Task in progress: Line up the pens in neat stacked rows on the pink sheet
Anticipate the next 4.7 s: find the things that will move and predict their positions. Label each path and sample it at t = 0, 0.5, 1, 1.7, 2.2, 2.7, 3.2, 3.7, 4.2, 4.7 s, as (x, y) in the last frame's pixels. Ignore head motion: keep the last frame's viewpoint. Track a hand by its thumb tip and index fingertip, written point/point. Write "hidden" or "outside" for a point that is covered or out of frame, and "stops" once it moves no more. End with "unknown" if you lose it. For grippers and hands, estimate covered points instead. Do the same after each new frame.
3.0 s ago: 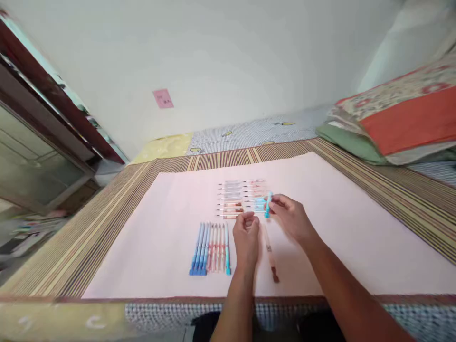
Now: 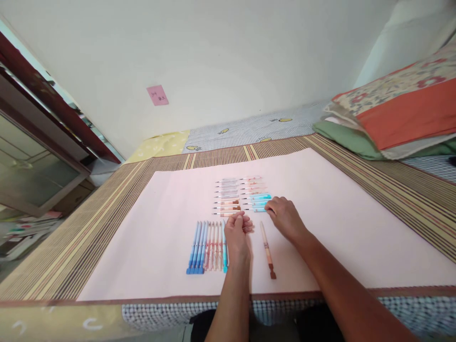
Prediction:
turquoise and white pen: (224, 249) (224, 249) (225, 248) (225, 248) (230, 248) (238, 252) (244, 252) (253, 263) (249, 238) (248, 231)
left hand: (243, 212)/(243, 213) (244, 213)/(243, 214) (220, 211)/(220, 210) (189, 218)/(189, 215) (194, 219)/(194, 215) (205, 216)/(204, 212) (204, 213)/(204, 210) (210, 212)/(210, 209) (226, 205)/(235, 208) (239, 217)/(239, 211)
right hand: (269, 208)/(267, 213) (269, 209)/(266, 211) (270, 206)/(267, 209) (225, 259)/(228, 262) (237, 261)/(229, 260) (242, 260)/(236, 264) (239, 256)/(240, 250) (250, 250)/(246, 242) (248, 238)/(246, 233) (248, 227)/(245, 238)

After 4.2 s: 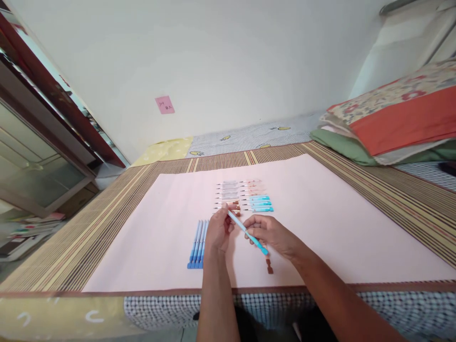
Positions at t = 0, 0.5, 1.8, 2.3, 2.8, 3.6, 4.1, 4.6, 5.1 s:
turquoise and white pen: (247, 231) (246, 223) (248, 221) (249, 220) (250, 220) (261, 216) (276, 206) (257, 221) (267, 211)
thin white pen refill: hidden hidden hidden hidden hidden hidden (254, 208) (237, 222) (250, 235)
left hand: (227, 202)/(235, 206) (238, 212)/(239, 208) (233, 202)/(232, 213) (234, 203)/(236, 209) (232, 202)/(227, 213) (233, 201)/(233, 207) (221, 203)/(224, 210) (218, 204)/(222, 211) (233, 204)/(235, 212)
right hand: (246, 232)/(245, 229) (247, 222)/(244, 234) (248, 223)/(253, 232) (249, 222)/(252, 230) (250, 222)/(253, 229) (254, 217)/(260, 225) (269, 205)/(272, 216) (247, 220)/(255, 231) (255, 211)/(254, 208)

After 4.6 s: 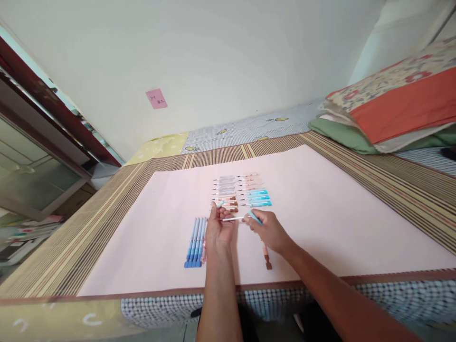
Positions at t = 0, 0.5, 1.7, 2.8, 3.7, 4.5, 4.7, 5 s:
turquoise and white pen: (254, 217) (264, 206) (275, 205) (271, 204) (270, 208) (266, 208) (265, 208) (280, 203)
thin white pen refill: (234, 219) (248, 231) (242, 228) hidden (256, 210) (253, 210) (253, 210) (258, 210)
left hand: (214, 201)/(218, 208) (230, 200)/(232, 208) (226, 206)/(225, 206) unknown
right hand: (244, 216)/(253, 227) (251, 207)/(251, 203) (271, 207)/(271, 208) (268, 206)/(268, 205) (266, 209)/(268, 214) (263, 209)/(264, 211) (263, 209)/(263, 211) (276, 203)/(275, 206)

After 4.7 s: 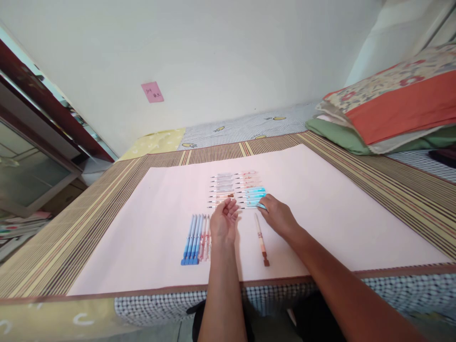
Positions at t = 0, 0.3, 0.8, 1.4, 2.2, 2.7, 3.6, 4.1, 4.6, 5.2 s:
turquoise and white pen: (262, 206) (277, 201) (277, 203) (271, 202) (272, 202) (274, 203) (276, 203) (272, 205) (272, 204) (265, 208)
left hand: (228, 201)/(231, 199) (243, 209)/(243, 201) (246, 211)/(245, 201) (246, 211)/(247, 201) (247, 206)/(245, 201) (248, 204)/(245, 201) (250, 205)/(247, 201) (232, 205)/(232, 200) (233, 204)/(234, 201) (237, 202)/(237, 200)
right hand: (261, 207)/(260, 208) (273, 201)/(272, 204) (273, 202)/(274, 207) (272, 204)/(264, 199) (274, 205)/(266, 201) (275, 205)/(273, 209) (274, 204)/(275, 207) (270, 207)/(271, 210) (271, 206)/(270, 208) (264, 208)/(261, 209)

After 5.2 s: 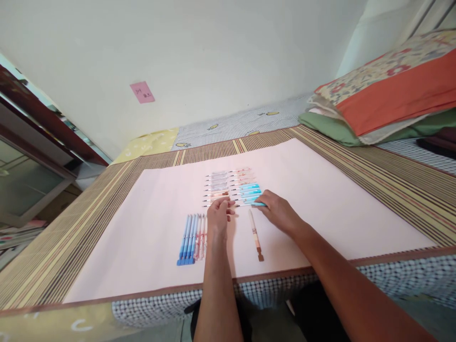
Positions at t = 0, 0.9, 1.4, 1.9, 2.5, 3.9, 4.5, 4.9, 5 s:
peach pen with brown end: (256, 237) (256, 237) (256, 237) (256, 237) (252, 241) (246, 240) (253, 243) (254, 262) (251, 261)
left hand: (230, 200)/(230, 198) (247, 204)/(243, 202) (247, 202)/(243, 203) (253, 217)/(246, 221) (250, 229)/(249, 229) (242, 225)/(237, 230) (238, 235)/(236, 239) (249, 253)/(246, 251) (246, 255)/(243, 247)
right hand: (257, 205)/(255, 206) (254, 205)/(247, 204) (259, 203)/(256, 202) (266, 204)/(263, 205) (263, 204)/(260, 206) (265, 210)/(264, 211) (262, 238)/(256, 236) (253, 257)/(253, 262) (251, 260)/(251, 264)

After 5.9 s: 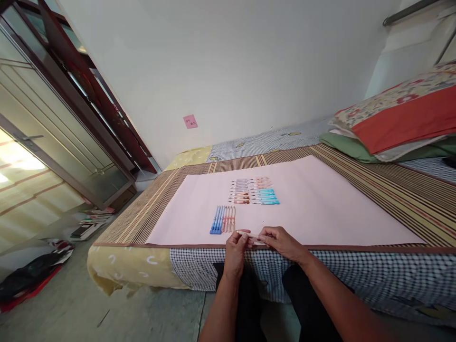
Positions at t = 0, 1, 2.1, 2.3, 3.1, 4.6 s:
peach pen with brown end: (255, 238) (253, 237) (242, 208) (238, 207) (238, 206) (224, 206)
left hand: (247, 233)/(249, 232) (243, 227)/(243, 232) (239, 200)/(237, 210) (232, 196)/(233, 207) (229, 196)/(231, 200) (222, 202)/(225, 201)
right hand: (258, 236)/(262, 244) (254, 236)/(257, 242) (246, 208)/(249, 214) (241, 208)/(245, 212) (242, 207)/(245, 210) (243, 213)/(246, 219)

